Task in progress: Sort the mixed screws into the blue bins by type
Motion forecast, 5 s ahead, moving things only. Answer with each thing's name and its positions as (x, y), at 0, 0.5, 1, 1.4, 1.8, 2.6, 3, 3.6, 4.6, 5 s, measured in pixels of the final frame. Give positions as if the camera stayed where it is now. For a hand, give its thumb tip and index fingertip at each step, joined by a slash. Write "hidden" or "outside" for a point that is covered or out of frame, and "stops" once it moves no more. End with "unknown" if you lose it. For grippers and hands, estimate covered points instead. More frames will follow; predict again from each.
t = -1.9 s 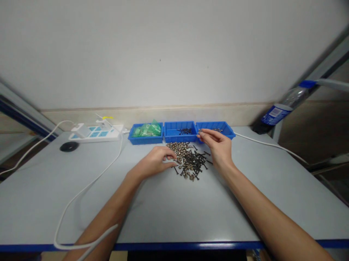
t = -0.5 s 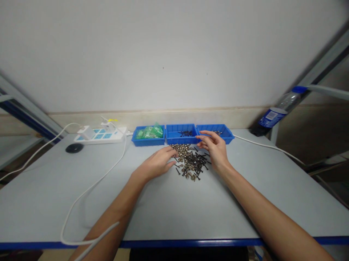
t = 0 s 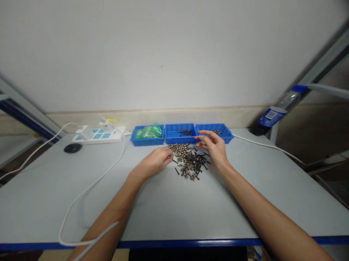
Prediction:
black screw: (172, 159) (179, 153) hidden hidden hidden hidden hidden hidden hidden hidden
black screw: hidden (176, 160) (176, 160) (173, 156) (179, 152) hidden hidden hidden hidden hidden
black screw: (177, 171) (177, 171) (177, 171) (177, 171) (177, 171) (178, 170) (178, 155) hidden hidden hidden
silver screw: hidden hidden hidden hidden hidden hidden hidden hidden (175, 150) (182, 151)
left hand: (171, 158)/(171, 163) (177, 154)/(177, 153) (174, 160)/(175, 160) (171, 156)/(173, 159) (179, 152)/(175, 149) (176, 168)/(177, 171) (179, 156)/(176, 154) (174, 155)/(179, 151) (173, 154)/(176, 152) (182, 152)/(176, 146)
right hand: (199, 136)/(199, 132) (184, 156)/(181, 151) (191, 140)/(192, 131) (191, 141)/(189, 138) (183, 153)/(181, 150) (192, 141)/(190, 130) (187, 147)/(185, 143) (188, 145)/(188, 130) (193, 148)/(191, 147) (186, 155)/(183, 150)

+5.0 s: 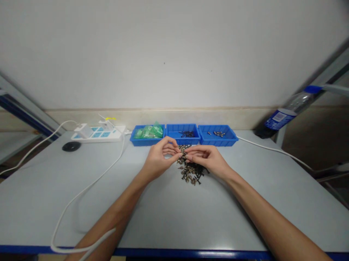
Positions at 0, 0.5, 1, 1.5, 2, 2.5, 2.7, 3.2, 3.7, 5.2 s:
silver screw: (183, 154) (192, 144) hidden hidden hidden hidden hidden hidden hidden hidden
silver screw: hidden hidden (173, 151) (179, 152) (184, 154) (193, 141) hidden hidden hidden hidden
silver screw: hidden hidden hidden hidden hidden hidden hidden hidden (173, 157) (181, 157)
left hand: (183, 155)/(177, 147) (177, 153)/(180, 150) (171, 154)/(175, 152) (181, 152)/(179, 150) (186, 154)/(178, 146) (173, 159)/(179, 157) (172, 157)/(177, 157) (169, 157)/(175, 156) (170, 160)/(176, 158) (183, 157)/(176, 145)
right hand: (187, 158)/(184, 152) (197, 144)/(196, 140) (209, 137)/(208, 134) (190, 152)/(188, 147) (187, 156)/(185, 152) (199, 141)/(195, 138) (208, 136)/(206, 131) (206, 137)/(204, 133) (204, 138)/(202, 134) (185, 162)/(182, 157)

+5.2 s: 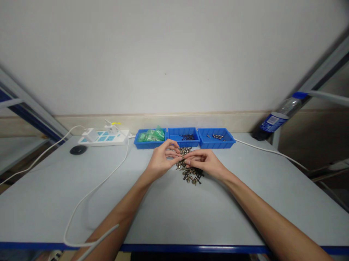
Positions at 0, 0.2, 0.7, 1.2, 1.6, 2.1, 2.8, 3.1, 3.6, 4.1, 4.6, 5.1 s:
silver screw: (183, 158) (183, 158) (185, 158) (194, 144) hidden hidden hidden hidden hidden hidden hidden hidden
silver screw: hidden hidden hidden hidden hidden hidden (175, 155) (179, 152) (183, 155) (185, 156) (200, 140) hidden
left hand: (184, 158)/(178, 147) (185, 158)/(178, 149) (186, 159)/(178, 150) (177, 156)/(183, 152) (173, 157)/(179, 157) (172, 157)/(177, 156) (176, 156)/(178, 154) (181, 153)/(180, 150) (184, 155)/(179, 153) (186, 156)/(181, 155) (176, 157)/(182, 154) (175, 159)/(178, 156)
right hand: (186, 163)/(183, 158) (187, 162)/(183, 157) (188, 161)/(185, 156) (198, 145)/(196, 141) (205, 141)/(205, 134) (203, 142)/(202, 137) (202, 142)/(200, 140) (195, 148)/(193, 146) (186, 159)/(184, 156) (186, 159)/(185, 156) (202, 142)/(202, 139) (208, 139)/(209, 134)

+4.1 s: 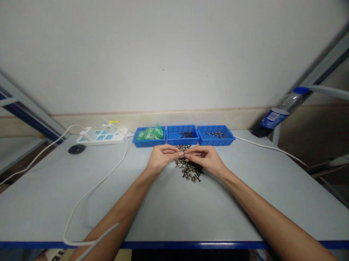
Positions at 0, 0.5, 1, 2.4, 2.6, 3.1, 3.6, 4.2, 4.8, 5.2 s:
silver screw: (184, 154) (199, 138) hidden hidden hidden hidden hidden hidden hidden hidden
silver screw: hidden hidden (174, 154) (193, 142) hidden hidden hidden hidden hidden hidden
silver screw: hidden hidden hidden hidden hidden hidden (176, 154) (177, 151) (186, 154) hidden
left hand: (185, 154)/(180, 153) (175, 155)/(181, 151) (174, 157)/(177, 154) (178, 153)/(183, 149) (172, 156)/(180, 152) (174, 157)/(177, 158) (173, 156)/(178, 155) (178, 153)/(178, 151) (185, 153)/(182, 151) (169, 155)/(179, 150)
right hand: (185, 157)/(184, 154) (201, 139)/(201, 136) (207, 136)/(208, 131) (197, 142)/(195, 141) (208, 136)/(207, 132) (206, 137)/(204, 132) (204, 138)/(202, 134) (199, 141)/(197, 139) (188, 155)/(187, 151) (208, 137)/(207, 133)

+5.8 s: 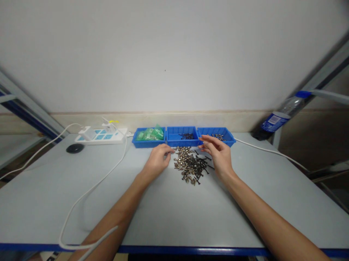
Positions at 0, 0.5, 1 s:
left hand: (169, 154)/(176, 153) (179, 153)/(178, 151) (182, 153)/(179, 150)
right hand: (204, 142)/(202, 137) (195, 147)/(193, 144) (187, 157)/(185, 151)

